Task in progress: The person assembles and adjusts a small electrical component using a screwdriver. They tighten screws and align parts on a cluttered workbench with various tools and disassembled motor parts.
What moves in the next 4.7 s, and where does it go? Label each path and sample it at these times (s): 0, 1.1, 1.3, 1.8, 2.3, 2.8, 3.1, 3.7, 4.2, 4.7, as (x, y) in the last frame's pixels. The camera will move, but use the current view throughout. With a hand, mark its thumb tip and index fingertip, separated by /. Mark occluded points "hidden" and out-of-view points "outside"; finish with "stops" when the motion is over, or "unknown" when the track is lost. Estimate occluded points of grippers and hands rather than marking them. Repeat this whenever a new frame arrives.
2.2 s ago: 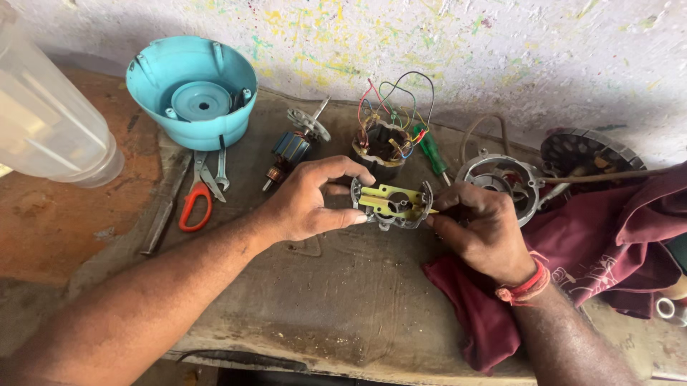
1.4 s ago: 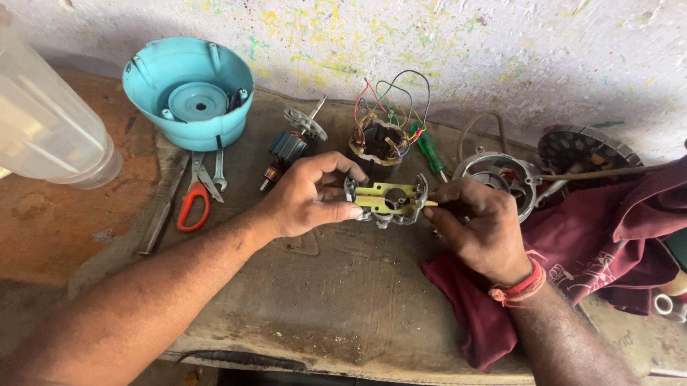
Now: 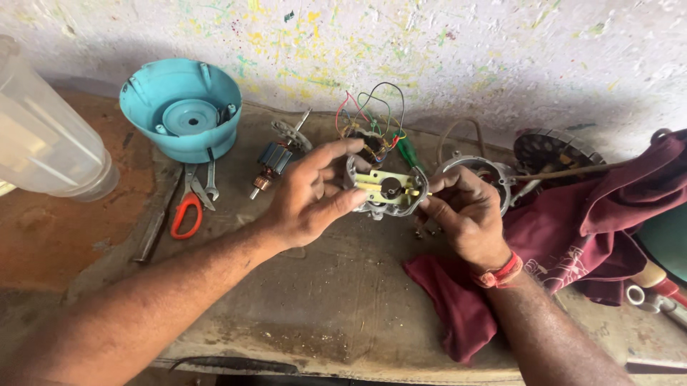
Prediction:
silver metal motor end bracket: (384, 199) (403, 187) (407, 193) (422, 179) (396, 197) (395, 207) (395, 225) (395, 228) (396, 228) (386, 202)
yellow brush holder plate: (386, 188) (409, 178) (417, 182) (430, 181) (400, 206) (402, 209) (393, 224) (391, 225) (390, 227) (388, 188)
left hand: (359, 197)/(358, 146) (398, 218)/(400, 145) (399, 227)/(408, 158) (402, 246)/(427, 194) (404, 233)/(397, 164) (395, 225)/(400, 190) (402, 214)/(409, 201) (400, 207)/(408, 210) (402, 209)/(403, 211) (393, 185)/(387, 166)
right hand: (424, 200)/(433, 191) (431, 195)/(434, 180) (431, 193)/(435, 180) (439, 193)/(431, 163) (429, 204)/(422, 178) (436, 196)/(413, 186) (433, 195)/(419, 192) (431, 192)/(421, 199) (424, 196)/(418, 205) (430, 204)/(429, 187)

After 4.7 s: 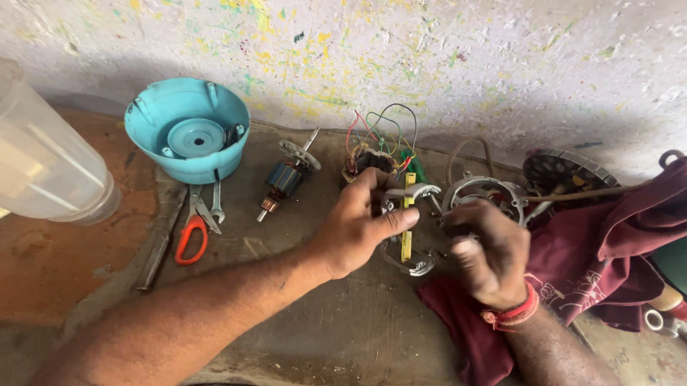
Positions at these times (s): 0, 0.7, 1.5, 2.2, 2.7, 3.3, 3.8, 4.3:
silver metal motor end bracket: (406, 232) (425, 222) stops
yellow brush holder plate: (408, 217) (425, 204) (439, 221) (433, 205) stops
left hand: (415, 215)/(406, 193) (421, 227)/(404, 194) (436, 264)/(428, 195) (424, 233)/(419, 195) (427, 234)/(422, 189) (422, 241)/(422, 186) (419, 244)/(428, 193) (424, 243)/(425, 194)
right hand: (454, 236)/(450, 217) (434, 236)/(439, 221) (436, 227)/(435, 219) (444, 230)/(444, 217) (434, 231)/(440, 220) (440, 234)/(446, 226) (440, 232)/(445, 225) (434, 231)/(437, 223)

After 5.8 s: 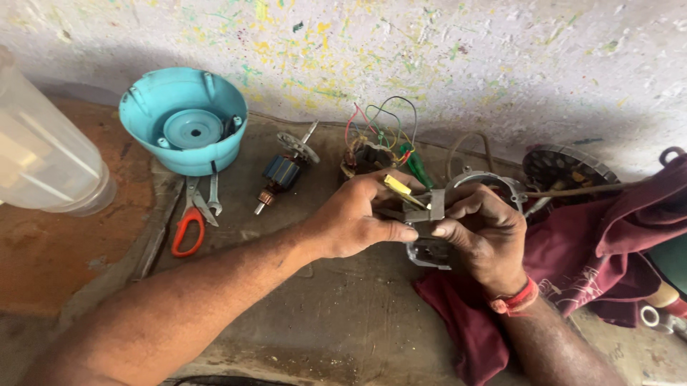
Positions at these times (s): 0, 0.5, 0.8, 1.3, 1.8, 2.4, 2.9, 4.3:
silver metal motor end bracket: (427, 227) (431, 211) (434, 208) (444, 208) (397, 241) (398, 236) (403, 239) (417, 238)
yellow brush holder plate: (408, 195) (404, 184) (405, 179) (392, 172) (390, 177) (382, 224) (395, 235) (408, 242)
left hand: (412, 239)/(422, 194) (408, 200)/(404, 172) (394, 188)/(388, 175) (373, 176)/(375, 165) (372, 188)/(354, 179) (368, 222)/(375, 206) (385, 232)/(375, 225) (399, 244)/(392, 231)
right hand: (431, 227)/(447, 217) (425, 245)/(431, 211) (441, 233)/(447, 211) (441, 235)/(453, 213) (407, 261)/(414, 223) (402, 263)/(413, 220) (410, 263)/(411, 211) (412, 265)/(420, 205)

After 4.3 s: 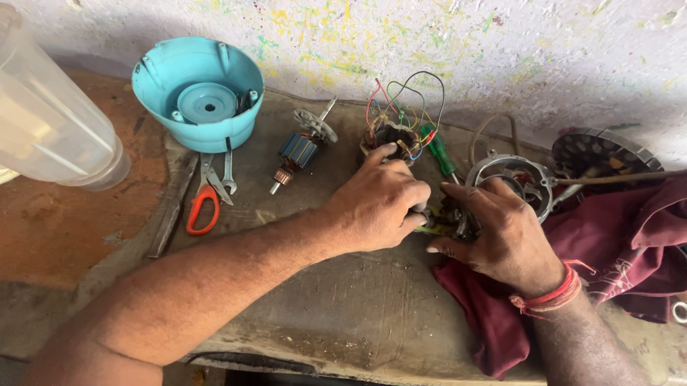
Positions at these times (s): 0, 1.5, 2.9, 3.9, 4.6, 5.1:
silver metal motor end bracket: (442, 220) (414, 219) (410, 220) (414, 221) (421, 223) (421, 223)
yellow brush holder plate: (432, 223) (418, 217) (412, 219) (414, 221) (420, 224) (420, 224)
left hand: (422, 225)/(415, 212) (397, 233)/(409, 196) (393, 232)/(408, 210) (394, 232)/(420, 189) (395, 240)/(409, 202) (402, 244)/(404, 205)
right hand: (435, 248)/(447, 184) (428, 239)/(424, 208) (426, 240)/(418, 210) (418, 246)/(426, 214) (439, 248)/(438, 216) (439, 249)/(440, 218)

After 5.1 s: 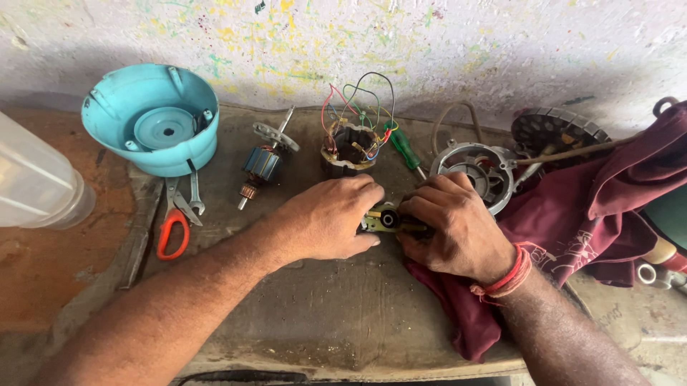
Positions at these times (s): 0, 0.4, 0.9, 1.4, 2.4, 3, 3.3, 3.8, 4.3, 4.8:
silver metal motor end bracket: (388, 220) (388, 220) (388, 221) (361, 188) (357, 232) (359, 227) (359, 226) (355, 227) stops
yellow brush holder plate: (386, 221) (387, 222) (388, 222) (361, 189) (354, 232) stops
small screw: hidden hidden hidden hidden hidden (423, 247) (403, 244) hidden hidden hidden
left hand: (373, 243)/(371, 204) (375, 242)/(371, 206) (372, 239)/(366, 210) (342, 216)/(338, 184) (339, 246)/(334, 226) (339, 247)/(336, 218) (339, 248)/(336, 224) (336, 248)/(334, 223) stops
right hand: (407, 243)/(403, 213) (410, 244)/(403, 213) (418, 233)/(429, 189) (468, 182)/(477, 174) (428, 254)/(422, 243) (434, 259)/(435, 249) (410, 249)/(413, 243) (377, 229)/(376, 219) (370, 219)/(368, 208) (366, 223)/(363, 217)

